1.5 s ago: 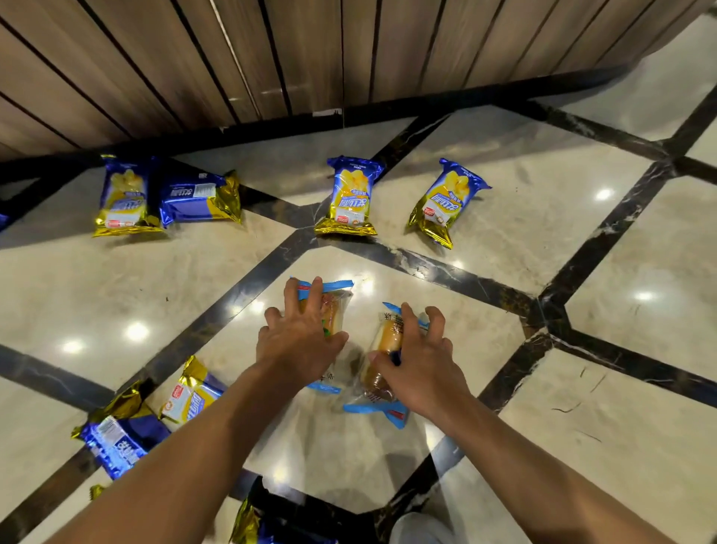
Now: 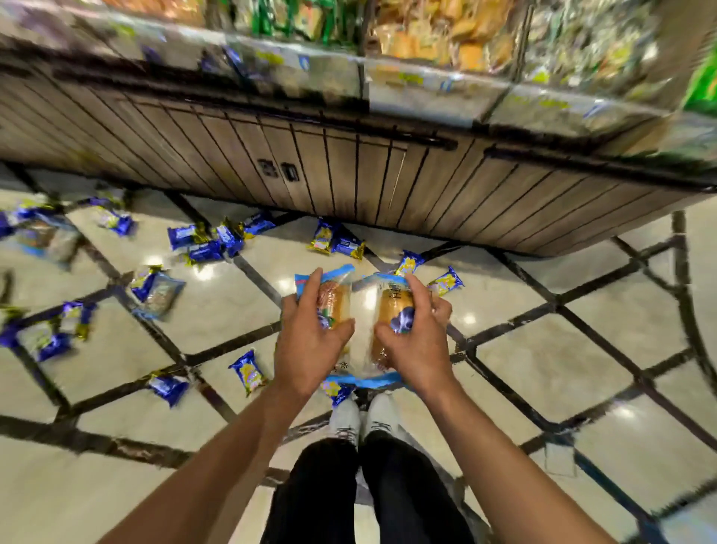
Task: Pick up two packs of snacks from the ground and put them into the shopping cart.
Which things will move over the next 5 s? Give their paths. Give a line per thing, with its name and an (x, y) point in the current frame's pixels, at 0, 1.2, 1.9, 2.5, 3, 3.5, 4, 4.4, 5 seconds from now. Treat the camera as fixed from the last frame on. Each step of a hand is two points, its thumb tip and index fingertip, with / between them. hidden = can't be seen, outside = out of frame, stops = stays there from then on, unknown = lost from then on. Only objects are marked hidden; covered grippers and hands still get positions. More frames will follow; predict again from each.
clear blueberry bread pack with light blue ends: (332, 320) outside hidden hidden hidden hidden hidden hidden hidden
clear blueberry bread pack with light blue ends: (393, 323) outside outside outside hidden hidden outside hidden hidden
left hand: (349, 326)/(314, 269) outside unknown
right hand: (376, 330)/(402, 274) outside unknown

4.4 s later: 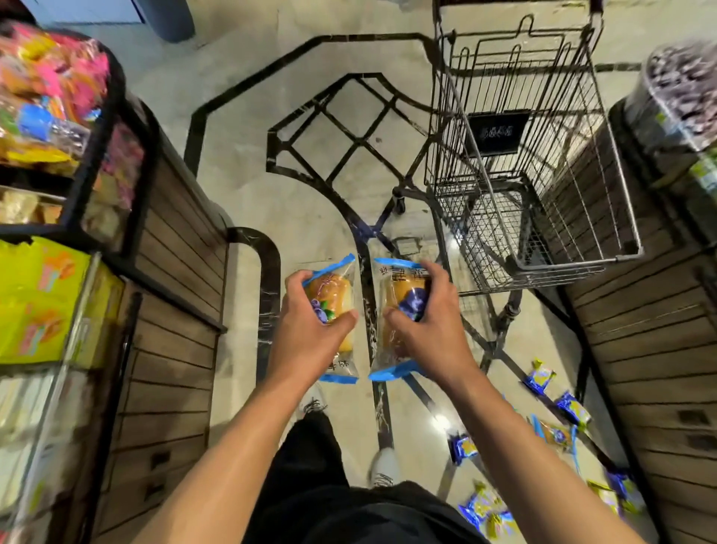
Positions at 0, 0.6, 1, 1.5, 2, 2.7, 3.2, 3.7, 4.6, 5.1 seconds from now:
clear blueberry bread pack with light blue ends: (333, 314) (281, 183) (317, 113) (356, 60) (405, 24) (527, 36) (559, 64) (542, 126) (488, 193) (503, 177)
clear blueberry bread pack with light blue ends: (402, 314) (369, 219) (386, 162) (399, 118) (437, 97) (527, 121) (555, 141) (533, 179) (483, 225) (493, 210)
left hand: (352, 306)/(312, 266) (302, 178)/(274, 145) (334, 115)/(313, 82) (370, 68)/(354, 37) (419, 37)/(416, 13) (533, 52)/(540, 28) (565, 76)/(574, 52) (546, 133)/(556, 115) (493, 195)/(500, 182) (503, 177)/(510, 172)
right hand: (387, 304)/(417, 254) (341, 185)/(371, 141) (368, 118)/(395, 84) (388, 69)/(414, 40) (427, 45)/(462, 24) (531, 64)/(572, 57) (567, 88)/(607, 86) (549, 136)/(582, 142) (497, 195)/(520, 204) (511, 184)/(531, 193)

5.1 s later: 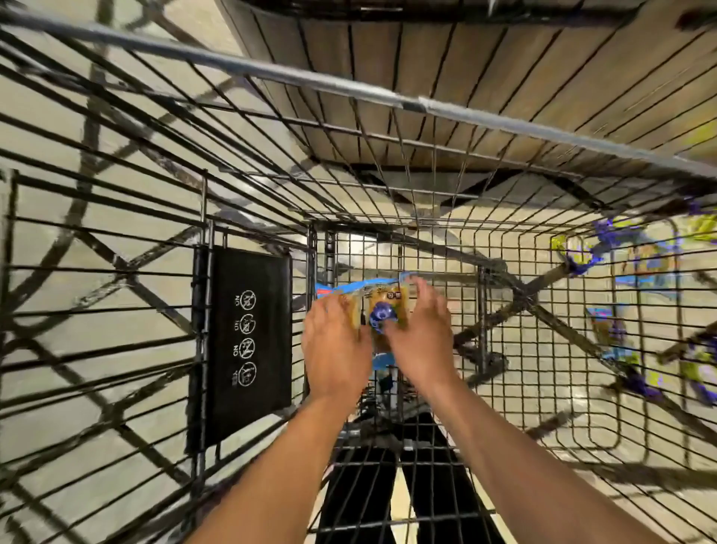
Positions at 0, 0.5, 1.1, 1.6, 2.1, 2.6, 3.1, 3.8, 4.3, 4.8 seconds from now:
clear blueberry bread pack with light blue ends: (350, 316) (383, 369) (383, 369) (383, 369) hidden hidden hidden hidden hidden hidden
clear blueberry bread pack with light blue ends: (385, 314) (379, 311) (372, 307) (372, 307) hidden hidden hidden hidden hidden hidden
left hand: (359, 327)/(340, 299) (474, 437)/(481, 292) unknown
right hand: (384, 318)/(414, 275) (620, 460)/(675, 344) unknown

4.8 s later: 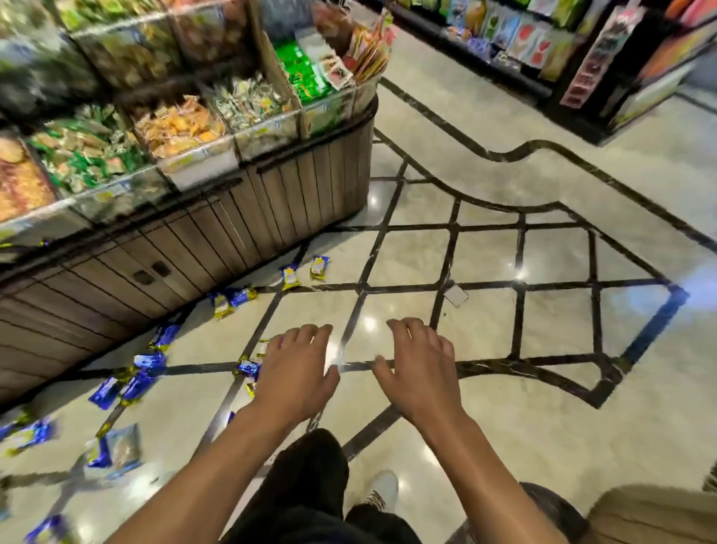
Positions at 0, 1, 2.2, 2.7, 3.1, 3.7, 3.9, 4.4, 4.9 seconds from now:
blue and gold snack pack: (290, 277) (290, 277) (290, 277) (290, 277) (290, 273) (288, 276) (288, 269) (265, 226) (228, 197)
blue and gold snack pack: (319, 267) (319, 267) (319, 267) (319, 267) (317, 266) (319, 266) (314, 260) (291, 219) (258, 180)
left hand: (336, 363)/(329, 324) (293, 189)/(277, 173) (283, 223)/(275, 216) (295, 259)/(284, 251) (297, 272)/(283, 263) (294, 276)/(282, 266) (294, 270)/(282, 260) (274, 224)/(255, 215) (242, 193)/(209, 187)
right hand: (380, 355)/(390, 322) (321, 186)/(318, 175) (287, 216)/(289, 211) (301, 254)/(305, 247) (308, 269)/(318, 256) (311, 270)/(318, 254) (307, 265)/(312, 249) (284, 221)/(285, 201) (256, 187)/(244, 159)

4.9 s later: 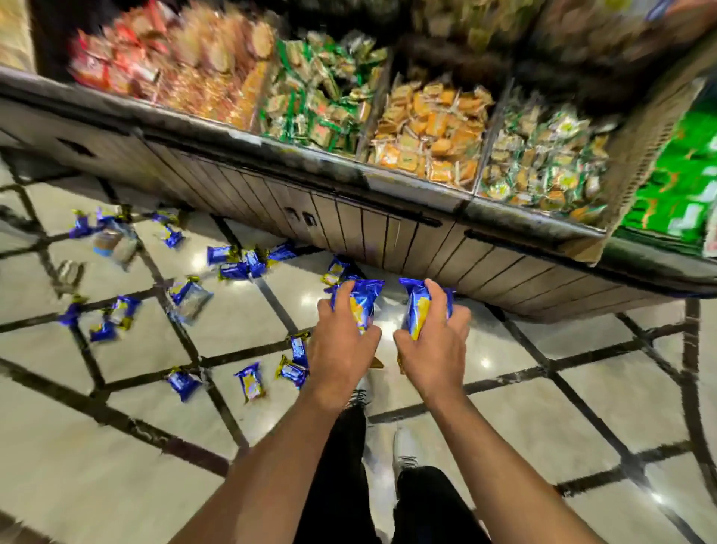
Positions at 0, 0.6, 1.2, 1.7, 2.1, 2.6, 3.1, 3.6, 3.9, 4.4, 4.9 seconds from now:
blue and gold snack pack: (361, 308) (256, 481) outside outside outside outside outside outside outside outside outside
blue and gold snack pack: (420, 311) (305, 452) outside outside outside outside outside outside outside outside outside
left hand: (373, 330)/(350, 284) (262, 517)/(203, 486) outside outside outside outside outside outside outside outside outside
right hand: (399, 336)/(426, 284) (293, 503)/(283, 425) outside outside outside outside outside outside outside outside outside

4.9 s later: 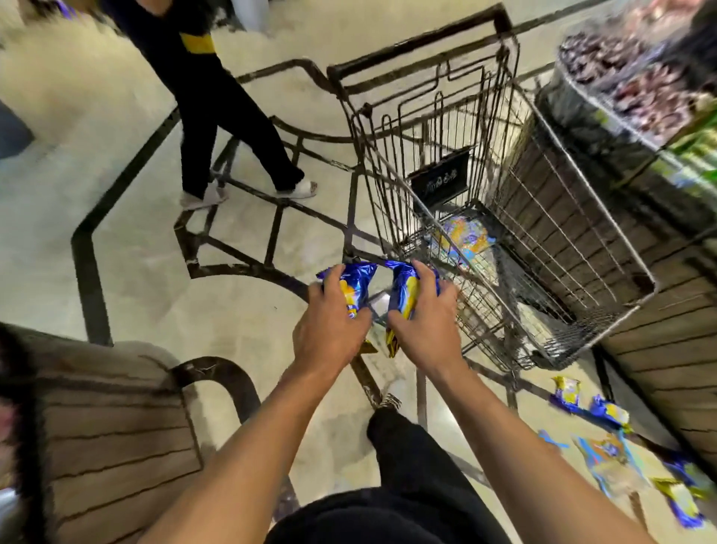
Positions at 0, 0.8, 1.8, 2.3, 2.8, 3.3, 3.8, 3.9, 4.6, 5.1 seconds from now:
blue and gold snack pack: (353, 293) (459, 161) (517, 210) (491, 254) (494, 261) stops
blue and gold snack pack: (406, 294) (492, 176) (538, 230) (512, 270) (511, 277) (504, 277) stops
left hand: (369, 306)/(338, 263) (465, 172)/(458, 139) (522, 216)/(520, 191) (496, 260)/(494, 237) (506, 263)/(495, 245) (498, 253)/(504, 241) (510, 212)/(531, 203) (511, 216)/(535, 206) (633, 362)/(666, 354) outside
right hand: (389, 309)/(416, 260) (474, 181)/(509, 159) (524, 226)/(559, 220) (499, 262)/(528, 261) (508, 268)/(524, 270) (518, 261)/(535, 259) (535, 237)/(558, 233) (533, 241)/(558, 237) (645, 393)/(673, 404) outside

